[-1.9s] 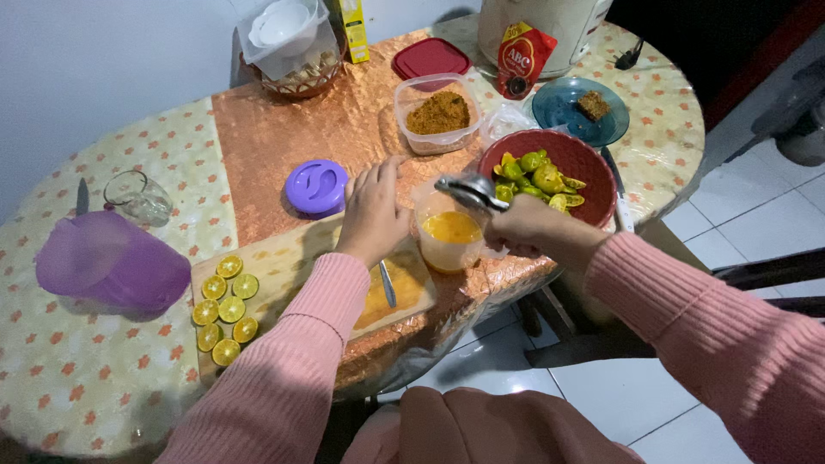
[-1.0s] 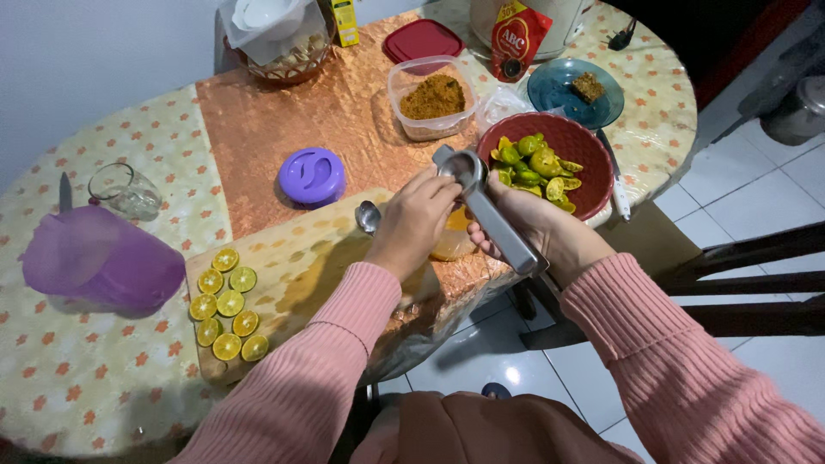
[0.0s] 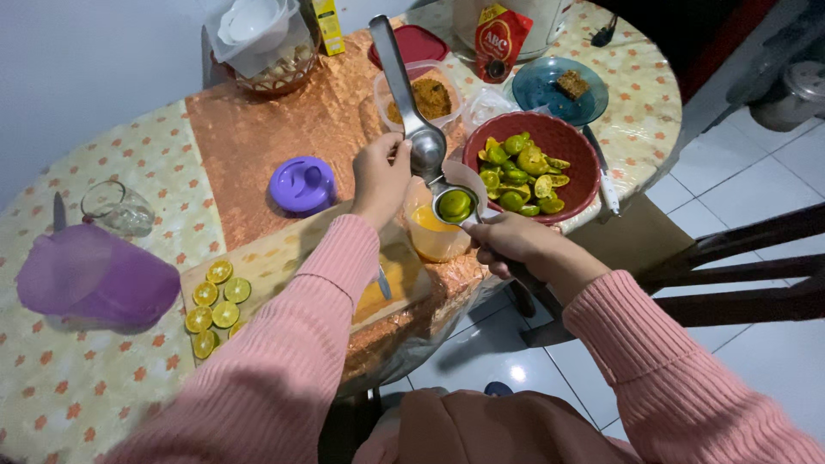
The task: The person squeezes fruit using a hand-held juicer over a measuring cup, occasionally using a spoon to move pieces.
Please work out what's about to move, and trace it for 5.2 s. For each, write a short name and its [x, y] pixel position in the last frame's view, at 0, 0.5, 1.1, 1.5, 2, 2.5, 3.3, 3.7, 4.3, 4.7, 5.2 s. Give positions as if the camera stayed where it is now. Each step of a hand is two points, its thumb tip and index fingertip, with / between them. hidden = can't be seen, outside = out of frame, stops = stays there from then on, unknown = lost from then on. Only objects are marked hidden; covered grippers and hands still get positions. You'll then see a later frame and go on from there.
metal hand-held citrus juicer: [442, 184] [427, 183] [431, 187] [422, 182] [316, 215] [305, 218] [392, 170] [442, 150] [440, 145] [442, 146] [461, 179]
green citrus half: [237, 290] [237, 290] [237, 290] [237, 290] [237, 290] [235, 277] [376, 178] [468, 176] [452, 160] [446, 165] [447, 184]
squeezed green citrus half: [454, 204] [441, 202] [441, 204] [440, 204] [337, 229] [325, 234] [407, 192] [426, 186] [457, 176] [453, 180] [451, 195]
squeezed green citrus half: hidden hidden [451, 219] hidden hidden hidden [410, 206] [429, 198] [459, 187] [455, 190] hidden
left hand: [408, 142]/[407, 143] [448, 210]/[433, 191] [438, 207]/[434, 192] [433, 218]/[439, 200] [250, 288]/[231, 276] [254, 280]/[225, 276] [381, 187]/[375, 172] [458, 181]/[463, 164] [413, 138]/[387, 128] [429, 139]/[428, 117] [436, 167]/[450, 148]
right hand: [465, 224]/[472, 248] [451, 224]/[463, 246] [458, 236]/[467, 250] [447, 227]/[457, 242] [352, 252]/[366, 264] [339, 255]/[352, 268] [415, 221]/[423, 237] [461, 213]/[464, 225] [462, 203]/[471, 221] [458, 208]/[467, 223] [514, 120]/[483, 225]

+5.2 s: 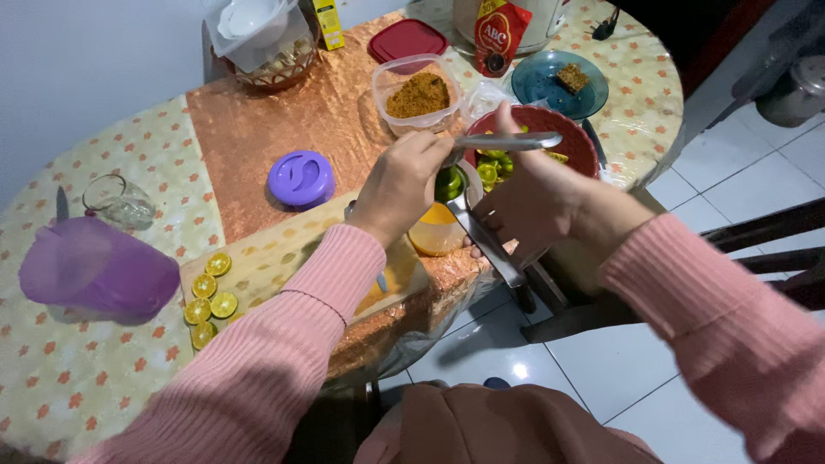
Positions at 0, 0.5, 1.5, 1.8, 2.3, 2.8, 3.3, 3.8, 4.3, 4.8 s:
metal hand-held citrus juicer: [462, 174] [475, 190] [474, 210] [463, 205] [459, 208] [462, 203] [460, 196] [463, 169] [464, 174] [477, 186]
green citrus half: [447, 179] [454, 192] [465, 185] [454, 182] [447, 186] [449, 185] hidden hidden hidden hidden
left hand: [436, 162]/[450, 143] [428, 192]/[434, 155] [436, 196]/[473, 195] [438, 190]/[478, 190] [422, 195]/[483, 194] [426, 194]/[480, 195] [426, 184]/[473, 190] [435, 159]/[477, 166] [434, 168]/[480, 169] [469, 176]/[503, 172]
right hand: [515, 113]/[484, 222] [481, 176]/[476, 215] [470, 204]/[477, 232] [477, 227]/[512, 240] [483, 251]/[522, 230] [486, 246]/[510, 230] [482, 237]/[500, 225] [503, 213]/[510, 198] [502, 217]/[510, 204] [499, 220]/[497, 220]

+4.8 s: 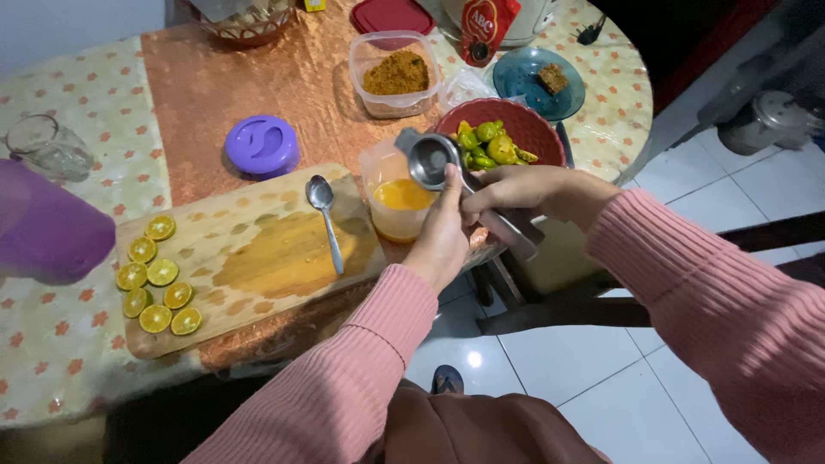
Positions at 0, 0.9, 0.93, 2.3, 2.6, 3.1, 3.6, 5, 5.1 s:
metal hand-held citrus juicer: [454, 180] [447, 162] [448, 162] [449, 181] [448, 176] [409, 158] [399, 156] [414, 169] [407, 165]
green citrus half: hidden hidden hidden hidden [432, 165] [405, 136] [392, 132] [429, 187] [418, 184]
squeezed green citrus half: hidden hidden hidden hidden [429, 176] [419, 180] [411, 181] [437, 193] [429, 190]
squeezed green citrus half: hidden hidden hidden hidden hidden [424, 193] [413, 193] [439, 203] [430, 202]
left hand: [447, 168]/[481, 170] [339, 186]/[346, 187] [340, 187]/[346, 187] [414, 188]/[416, 167] [412, 163]/[415, 145] [380, 109]/[388, 123] [401, 140]/[379, 108] [427, 208]/[425, 189] [417, 197]/[416, 176]
right hand: [471, 217]/[469, 218] [456, 199]/[468, 196] [457, 199]/[468, 196] [442, 189]/[430, 205] [461, 152]/[429, 212] [433, 210]/[432, 222] [421, 211]/[423, 219] [440, 223]/[442, 232] [434, 220]/[437, 232]

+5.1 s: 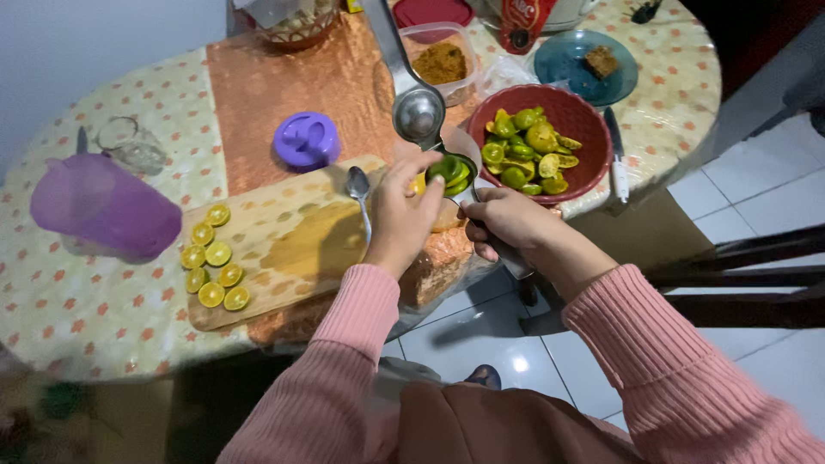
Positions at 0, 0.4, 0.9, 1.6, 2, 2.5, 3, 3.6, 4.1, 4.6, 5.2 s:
metal hand-held citrus juicer: [434, 151] [424, 150] [432, 143] [429, 133] [431, 140] [431, 147] [464, 167] [458, 161] [472, 167] [473, 150] [470, 147]
left hand: [442, 182]/[441, 161] [437, 174]/[428, 162] [462, 172]/[441, 160] [446, 184]/[460, 154] [455, 175]/[452, 159] [398, 112]/[368, 89] [427, 166]/[446, 142] [440, 123]/[453, 147] [464, 163]/[487, 173] [470, 158]/[504, 150] [463, 151]/[490, 146]
right hand: [462, 205]/[465, 217] [450, 206]/[451, 216] [459, 201]/[458, 211] [462, 201]/[460, 207] [455, 202]/[455, 214] [459, 205]/[458, 215] [503, 113]/[452, 202] [461, 126]/[450, 186] [497, 195]/[520, 189] [491, 190]/[510, 168] [495, 188]/[520, 173]

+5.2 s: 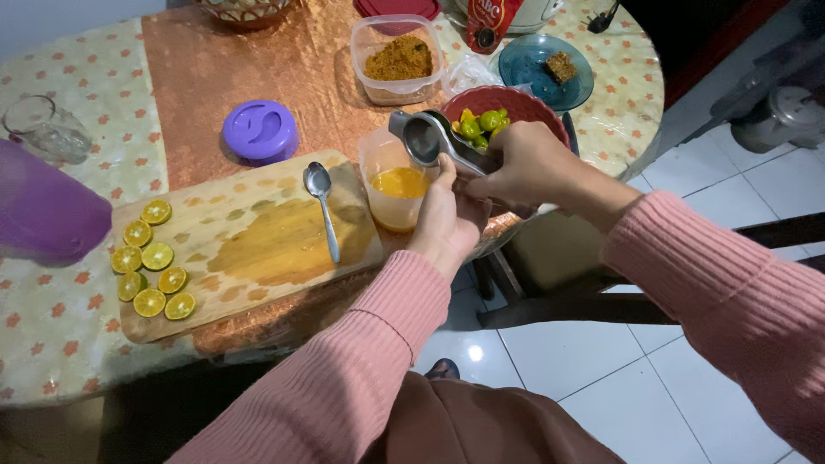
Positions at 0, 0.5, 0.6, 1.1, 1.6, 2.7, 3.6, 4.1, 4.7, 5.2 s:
metal hand-held citrus juicer: [447, 150] [443, 148] [448, 140] [438, 139] [440, 157] [444, 158] [448, 138] [446, 148] [450, 162] [461, 168]
left hand: [439, 153]/[466, 149] [434, 154]/[452, 163] [432, 157]/[444, 165] [335, 184]/[345, 184] [337, 191]/[346, 192] [338, 207]/[344, 206] [337, 197]/[341, 197] [331, 194]/[334, 194] [386, 171]/[384, 136] [423, 165]/[424, 154]
right hand: [473, 191]/[496, 177] [460, 189]/[455, 183] [459, 183]/[452, 177] [447, 174]/[465, 168] [421, 169]/[445, 182] [437, 193]/[440, 190] [446, 165]/[454, 171] [451, 180]/[460, 170] [420, 138]/[424, 167] [461, 112]/[443, 185]

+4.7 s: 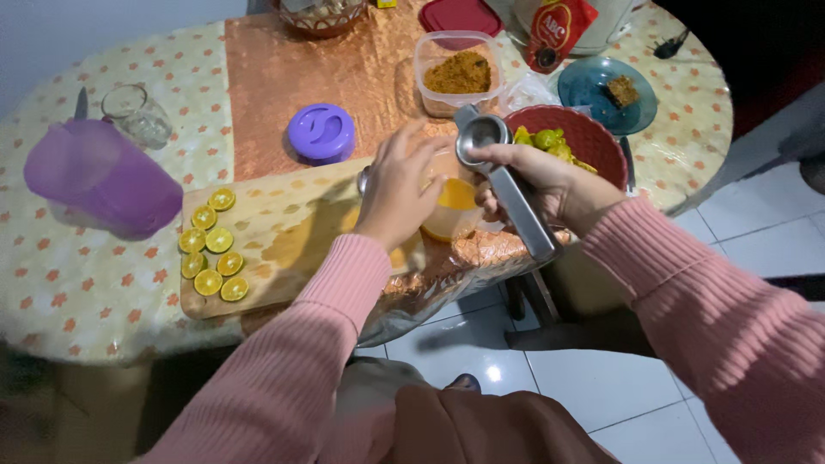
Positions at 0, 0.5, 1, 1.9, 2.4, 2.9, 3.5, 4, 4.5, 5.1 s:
metal hand-held citrus juicer: [500, 174] [510, 181] [458, 168] [474, 165] [482, 146] [476, 152] [475, 172] [482, 154] [469, 163] [459, 167]
green citrus half: hidden hidden [465, 141] [513, 147] [561, 158] stops
squeezed green citrus half: hidden [484, 182] [472, 193] [485, 200] [506, 191] [496, 187] [519, 161] [559, 146] stops
left hand: [435, 177]/[437, 144] [473, 175]/[476, 164] [437, 127]/[437, 135] [504, 152]/[488, 137] [504, 186]/[500, 175] [485, 183]/[485, 177] [518, 158]/[512, 165] [501, 203]/[502, 189] [492, 219]/[481, 205] [485, 224]/[474, 214]
right hand: [473, 149]/[474, 177] [515, 126]/[490, 196] [484, 195]/[484, 221] [486, 211]/[485, 227] [491, 218]/[507, 229] [491, 217]/[499, 231] [494, 222]/[496, 234] [498, 237]/[503, 238] [489, 244]/[490, 243] [484, 248]/[485, 241]

